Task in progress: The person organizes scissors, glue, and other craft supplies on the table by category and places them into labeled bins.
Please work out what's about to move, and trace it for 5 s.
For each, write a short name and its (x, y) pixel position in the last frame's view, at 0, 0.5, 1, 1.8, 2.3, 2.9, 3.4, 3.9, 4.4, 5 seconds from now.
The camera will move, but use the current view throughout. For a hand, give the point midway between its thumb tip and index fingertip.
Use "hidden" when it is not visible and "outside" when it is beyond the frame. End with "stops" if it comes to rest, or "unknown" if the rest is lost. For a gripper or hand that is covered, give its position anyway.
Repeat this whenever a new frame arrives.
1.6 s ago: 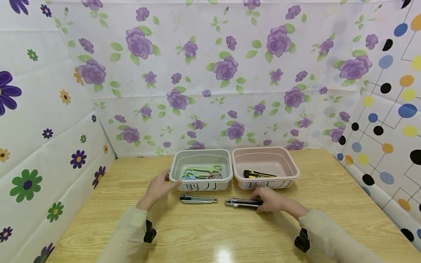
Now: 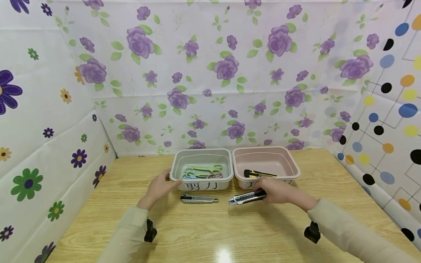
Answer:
large black and chrome utility knife: (249, 197) (253, 177) (263, 162) (270, 160) (267, 166) (263, 169) (263, 171) (269, 172) stops
right hand: (257, 195) (260, 174) (268, 161) (277, 159) (273, 164) (268, 166) (266, 167) (263, 161) (257, 163) (228, 180)

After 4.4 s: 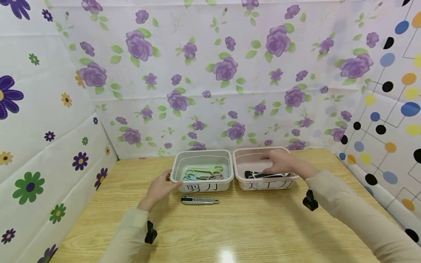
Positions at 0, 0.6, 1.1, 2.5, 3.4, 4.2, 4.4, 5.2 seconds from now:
slim silver utility knife with black end: (200, 201) (200, 201) (200, 201) (204, 210) (225, 207) (258, 182) (260, 174) (269, 169)
right hand: (257, 164) (228, 182) (205, 201) (203, 208) (224, 207) (254, 180) (257, 174) (268, 166)

